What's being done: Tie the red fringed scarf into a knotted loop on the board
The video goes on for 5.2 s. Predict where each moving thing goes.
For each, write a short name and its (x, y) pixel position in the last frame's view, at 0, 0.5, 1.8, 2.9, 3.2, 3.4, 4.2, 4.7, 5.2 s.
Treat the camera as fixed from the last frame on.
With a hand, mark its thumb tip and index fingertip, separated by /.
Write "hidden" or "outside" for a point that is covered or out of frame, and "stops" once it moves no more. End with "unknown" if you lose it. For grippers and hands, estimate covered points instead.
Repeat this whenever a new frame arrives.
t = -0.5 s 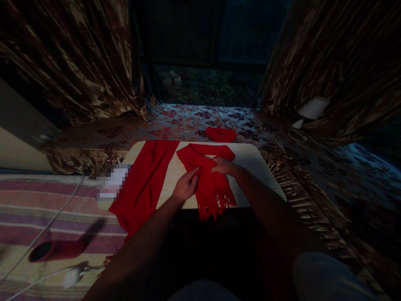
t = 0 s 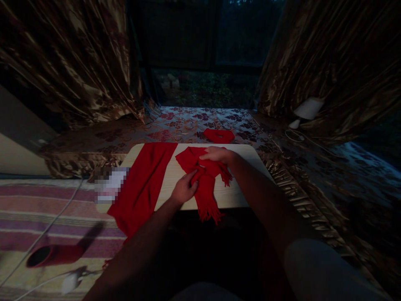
red fringed scarf: (206, 173) (203, 172) (219, 171) (219, 171) (213, 173) (212, 173) (216, 177) (213, 180) (206, 169)
left hand: (197, 181)/(198, 170) (198, 183)/(198, 171) (185, 170)/(184, 162) (197, 183)/(196, 172) (194, 179)/(195, 169) (198, 183)/(197, 171) (204, 189)/(209, 175) (209, 190)/(212, 182) (209, 191)/(213, 181)
right hand: (199, 160)/(201, 161) (178, 156)/(179, 156) (223, 175)/(217, 170) (223, 175)/(217, 170) (212, 179)/(207, 174) (209, 175)/(207, 172) (231, 167)/(230, 162) (190, 166)/(180, 166) unknown

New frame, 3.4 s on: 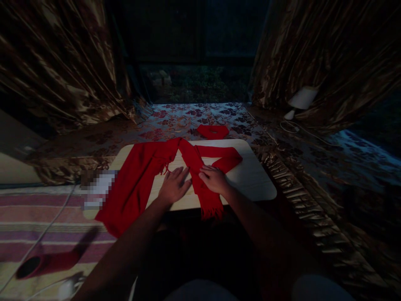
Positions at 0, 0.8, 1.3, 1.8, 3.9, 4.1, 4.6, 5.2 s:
left hand: (189, 181)/(188, 169) (196, 187)/(200, 173) (200, 188)/(204, 179) (200, 189)/(205, 178) (199, 188)/(202, 175) stops
right hand: (201, 173)/(198, 170) (223, 163)/(223, 157) (181, 164)/(171, 165) unknown

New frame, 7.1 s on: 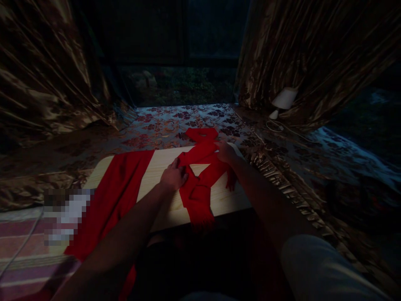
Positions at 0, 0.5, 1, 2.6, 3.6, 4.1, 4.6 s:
left hand: (187, 174)/(184, 168) (186, 168)/(183, 163) (185, 165)/(181, 161) (175, 170)/(172, 167) (178, 182)/(173, 172) stops
right hand: (220, 153)/(213, 144) (222, 157)/(217, 152) (221, 154)/(223, 151) unknown

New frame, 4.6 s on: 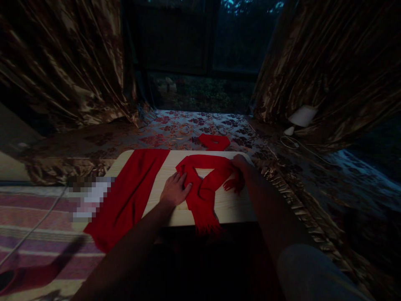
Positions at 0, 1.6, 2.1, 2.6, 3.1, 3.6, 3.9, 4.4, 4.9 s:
left hand: (190, 184)/(185, 173) (190, 184)/(186, 173) (190, 184)/(186, 173) (191, 184)/(186, 173) (189, 182)/(186, 173) (193, 173)/(188, 168) (190, 170)/(186, 163) (187, 170)/(183, 166) (194, 171)/(192, 158)

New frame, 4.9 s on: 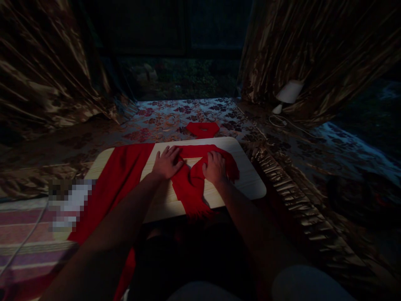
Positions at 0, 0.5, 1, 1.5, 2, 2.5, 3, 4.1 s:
left hand: (181, 162)/(178, 149) (180, 164)/(176, 152) (175, 159)/(172, 149) (167, 169)/(165, 167) (176, 180)/(175, 178) (177, 178)/(179, 168) (172, 177)/(176, 174) (180, 175)/(180, 167)
right hand: (205, 164)/(208, 155) (203, 163)/(208, 154) (200, 156)/(204, 149) (201, 156)/(203, 151) (188, 173)/(189, 175) (186, 171)/(187, 174) (187, 173)/(184, 172) (184, 179)/(178, 172)

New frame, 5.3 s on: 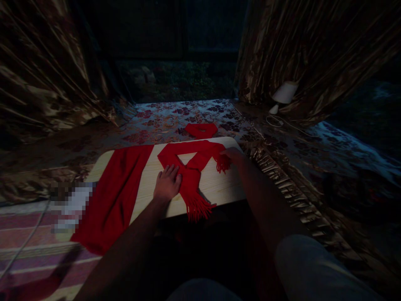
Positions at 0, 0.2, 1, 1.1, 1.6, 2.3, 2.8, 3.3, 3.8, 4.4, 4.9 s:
right hand: (219, 153)/(221, 155) (220, 147)/(219, 152) (226, 161)/(228, 162) (228, 157)/(230, 156) (221, 164)/(217, 163) (226, 160)/(222, 157) (226, 161)/(221, 159) (222, 166)/(222, 163) (220, 169)/(223, 166) (224, 164)/(225, 165) (218, 173)/(219, 169)

